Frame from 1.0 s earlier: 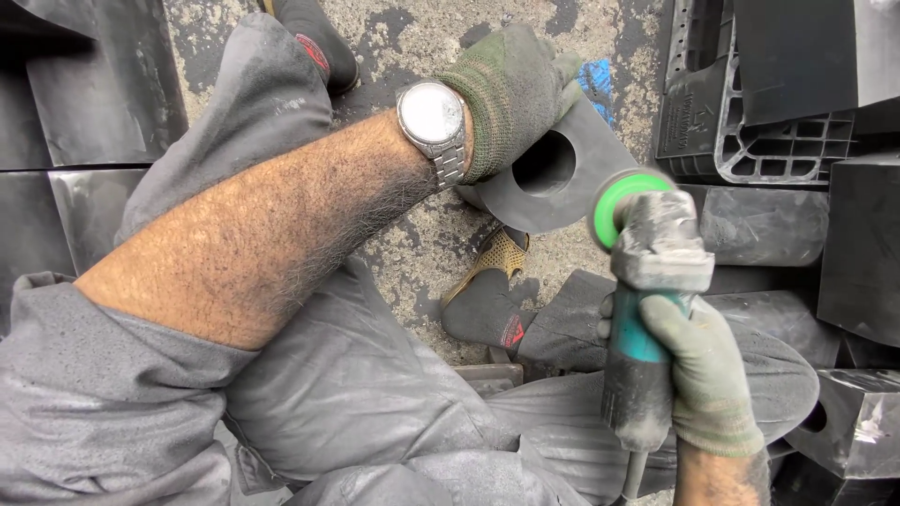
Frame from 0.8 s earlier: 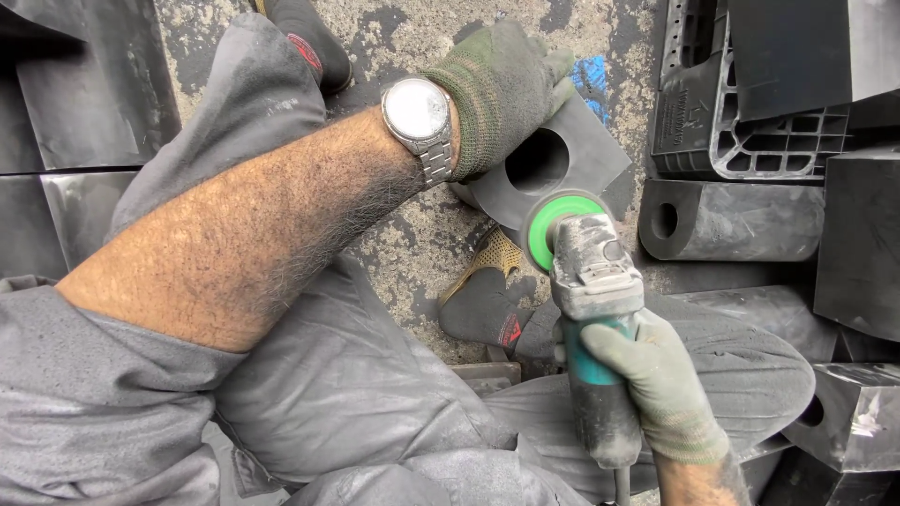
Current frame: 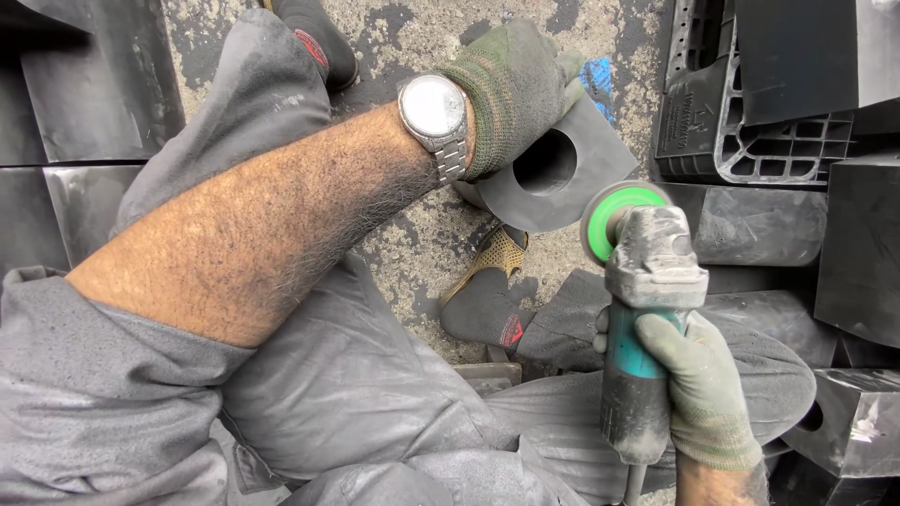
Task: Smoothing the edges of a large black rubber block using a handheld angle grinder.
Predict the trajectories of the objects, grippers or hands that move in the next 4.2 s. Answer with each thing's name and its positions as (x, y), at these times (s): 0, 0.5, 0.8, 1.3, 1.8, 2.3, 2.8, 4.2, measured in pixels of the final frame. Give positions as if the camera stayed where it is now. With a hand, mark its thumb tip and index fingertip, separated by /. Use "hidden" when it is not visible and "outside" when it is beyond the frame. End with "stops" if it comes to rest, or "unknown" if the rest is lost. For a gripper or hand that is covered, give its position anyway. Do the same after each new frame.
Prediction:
teal angle grinder with green disc: (645, 320) (646, 303) (603, 307) (617, 300) (612, 327) (631, 312) (620, 319) (716, 315)
black rubber block with hole: (555, 164) (555, 165) (549, 160) (557, 160) (556, 163) (557, 165) (555, 164) (588, 129)
left hand: (553, 98)/(559, 74) (570, 87)/(557, 71) (564, 94)/(553, 71) (553, 100)/(560, 77) (560, 101)/(557, 79) (562, 99)/(560, 83) (570, 93)/(558, 86) (572, 239)/(539, 177)
right hand: (647, 321)/(620, 301) (650, 297)/(623, 284) (596, 309)/(578, 299) (612, 298)/(592, 289) (607, 326)/(584, 313) (634, 307)/(605, 292) (624, 316)/(596, 297) (766, 311)/(703, 282)

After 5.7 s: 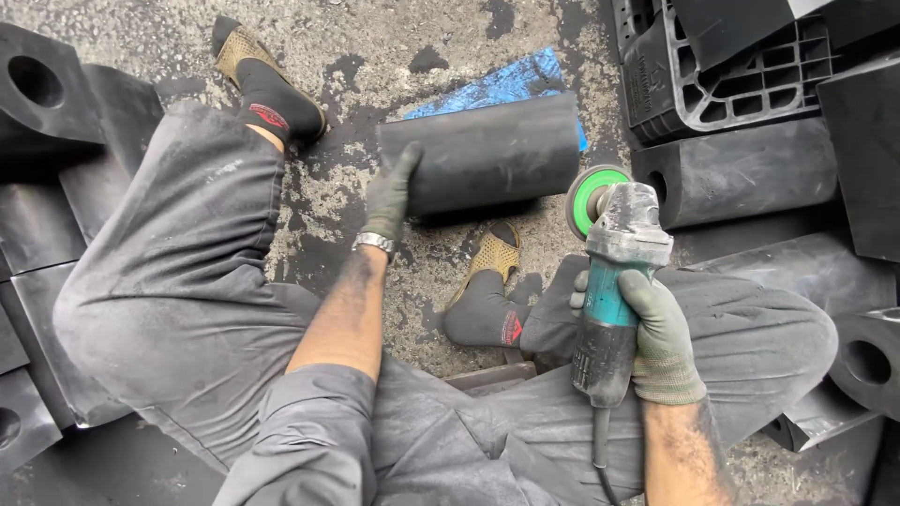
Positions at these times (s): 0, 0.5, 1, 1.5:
teal angle grinder with green disc: (615, 285) (485, 199) (388, 192) (405, 190)
black rubber block with hole: (481, 157) (481, 139) stops
left hand: (416, 149)/(403, 158) (445, 255)/(450, 228) (399, 249)/(392, 227) (416, 253)/(407, 226)
right hand: (631, 274)/(595, 270) (473, 192)/(467, 190) (365, 178)/(370, 179) (383, 174)/(385, 177)

